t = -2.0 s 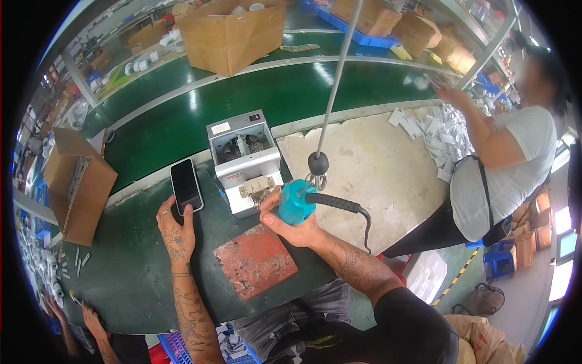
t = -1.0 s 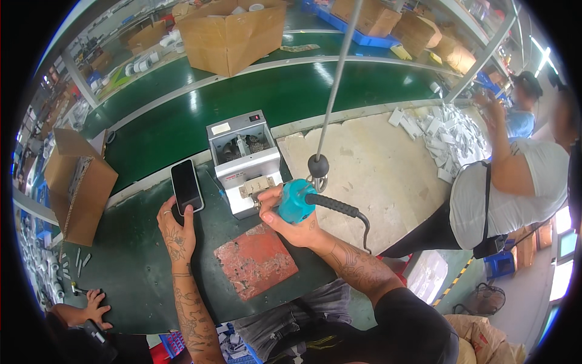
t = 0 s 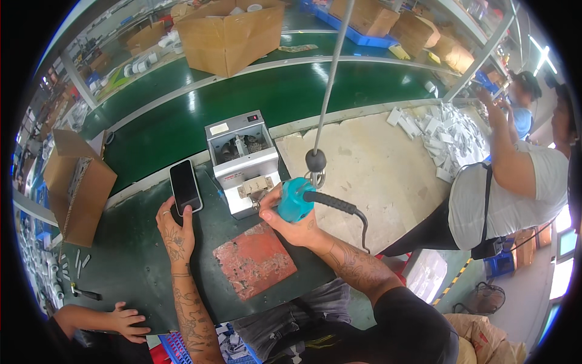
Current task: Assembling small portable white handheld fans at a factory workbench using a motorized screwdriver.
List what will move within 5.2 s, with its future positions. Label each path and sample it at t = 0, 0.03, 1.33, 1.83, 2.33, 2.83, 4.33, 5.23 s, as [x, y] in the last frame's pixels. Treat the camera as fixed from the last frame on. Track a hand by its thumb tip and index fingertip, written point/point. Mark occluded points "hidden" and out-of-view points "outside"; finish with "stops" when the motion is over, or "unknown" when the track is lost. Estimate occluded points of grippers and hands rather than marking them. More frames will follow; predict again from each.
teal electric screwdriver: [296, 198] [297, 198] [309, 193] [314, 183] [319, 175] [317, 169] [313, 180] [301, 186]
white handheld fan: hidden hidden hidden hidden hidden [116, 283] [116, 283] [140, 268]
right hand: [263, 214]/[264, 199] [263, 214]/[264, 198] [281, 206]/[281, 190] [290, 196]/[283, 167] [304, 187]/[289, 159] [311, 181]/[290, 162] [300, 195]/[283, 171] [287, 206]/[269, 181]

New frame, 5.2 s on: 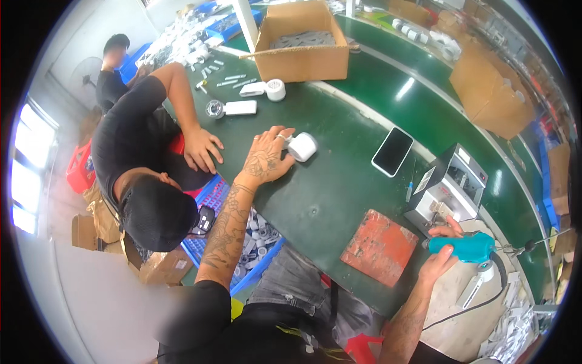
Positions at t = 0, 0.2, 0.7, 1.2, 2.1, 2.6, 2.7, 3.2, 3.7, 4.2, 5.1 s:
white handheld fan: [295, 145] [304, 155] [307, 148] [307, 144] [302, 167] [310, 168] [318, 160] [327, 173] stops
white handheld fan: [229, 108] [229, 108] [229, 108] [229, 108] [229, 108] [229, 108] [229, 108] [277, 134] [295, 138] [308, 151] [308, 151]
white handheld fan: hidden hidden hidden hidden hidden hidden hidden hidden [256, 108] [244, 110] [277, 136]
left hand: [289, 154]/[291, 129] [298, 164]/[297, 141] [317, 155]/[296, 147] [309, 138]/[288, 131] [289, 149]/[288, 136] [303, 185]/[295, 174] [307, 172]/[300, 163] [268, 142]/[266, 126] [286, 129]/[279, 127] [262, 116]/[242, 115] [266, 157]/[262, 141]

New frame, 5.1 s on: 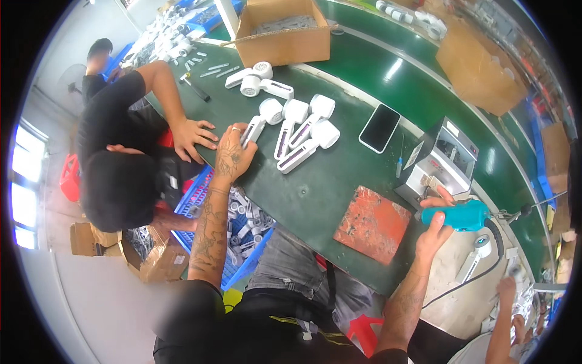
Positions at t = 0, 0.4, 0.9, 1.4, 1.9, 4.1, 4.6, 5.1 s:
white handheld fan: [262, 121] [270, 115] [275, 120] [284, 122] stops
white handheld fan: hidden hidden [245, 114] [240, 116] [249, 122] [264, 121] [265, 128] [265, 128]
left hand: [253, 142]/[247, 128] [272, 119]/[258, 118] [277, 124]/[263, 123] [251, 122]/[232, 105] [255, 116]/[245, 101] [273, 126]/[253, 126] [240, 135]/[238, 116] [229, 129]/[238, 108]
right hand: [443, 214]/[432, 197] [441, 214]/[429, 200] [442, 214]/[438, 191] [442, 214]/[439, 190] [440, 215]/[433, 196] [440, 213]/[439, 189] stops

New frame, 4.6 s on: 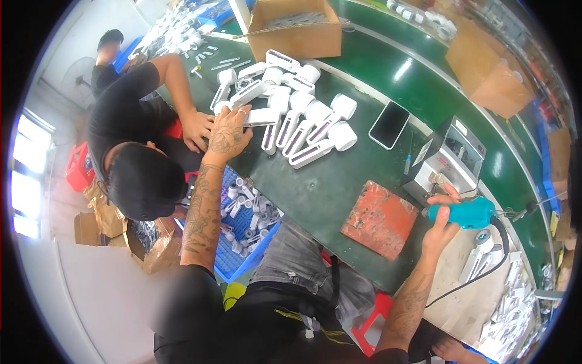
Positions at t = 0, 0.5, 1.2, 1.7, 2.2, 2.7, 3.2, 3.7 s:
white handheld fan: [224, 87] [224, 87] [224, 87] [222, 94] [225, 106] [214, 107] [237, 108] [241, 82]
left hand: [249, 127]/[248, 109] [239, 121]/[249, 101] [235, 109]/[230, 90] [230, 110]/[218, 100] [225, 140]/[228, 112] [221, 88]/[208, 74] [252, 110]/[236, 93] [257, 85]/[248, 65]
right hand: [447, 208]/[446, 185] [446, 209]/[446, 187] [446, 208]/[446, 186] [445, 207]/[444, 187] [444, 204]/[442, 187] [444, 204]/[433, 198] stops

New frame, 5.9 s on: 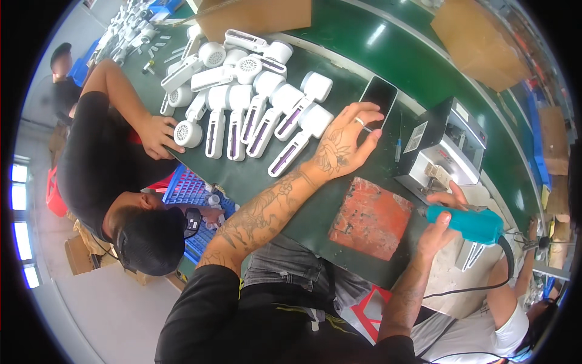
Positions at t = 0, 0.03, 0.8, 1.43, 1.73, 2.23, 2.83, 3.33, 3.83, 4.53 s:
teal electric screwdriver: [467, 224] [468, 224] [465, 216] [467, 215] [467, 217] [466, 216] [466, 217] [467, 217] [468, 228] [456, 276]
white handheld fan: [302, 138] [302, 138] [326, 118] [330, 152] [323, 160] [328, 142] [318, 150] [302, 144] [305, 145] [341, 163]
white handheld fan: [305, 103] [305, 103] [311, 98] [308, 137] [299, 145] [309, 133] [296, 140] [283, 131] [280, 134] [324, 150]
white handheld fan: [275, 116] [275, 116] [275, 116] [275, 116] [274, 133] [292, 117] [278, 126] [264, 118] stops
left hand: [378, 132]/[380, 115] [378, 133]/[381, 115] [321, 134]/[324, 113] [310, 177]/[313, 158] [291, 169]/[270, 136] [314, 158]/[306, 120] [301, 168]/[285, 135] [283, 157]/[269, 128] [304, 169]/[309, 146] [432, 231]/[442, 218]
right hand: [448, 214]/[454, 183] [448, 214]/[454, 183] [443, 204]/[435, 197] [443, 202]/[437, 195] [446, 203]/[439, 192] [445, 203]/[437, 194] [442, 202]/[438, 192] [444, 205]/[447, 187] [464, 227]/[473, 192] [447, 267]/[448, 251]

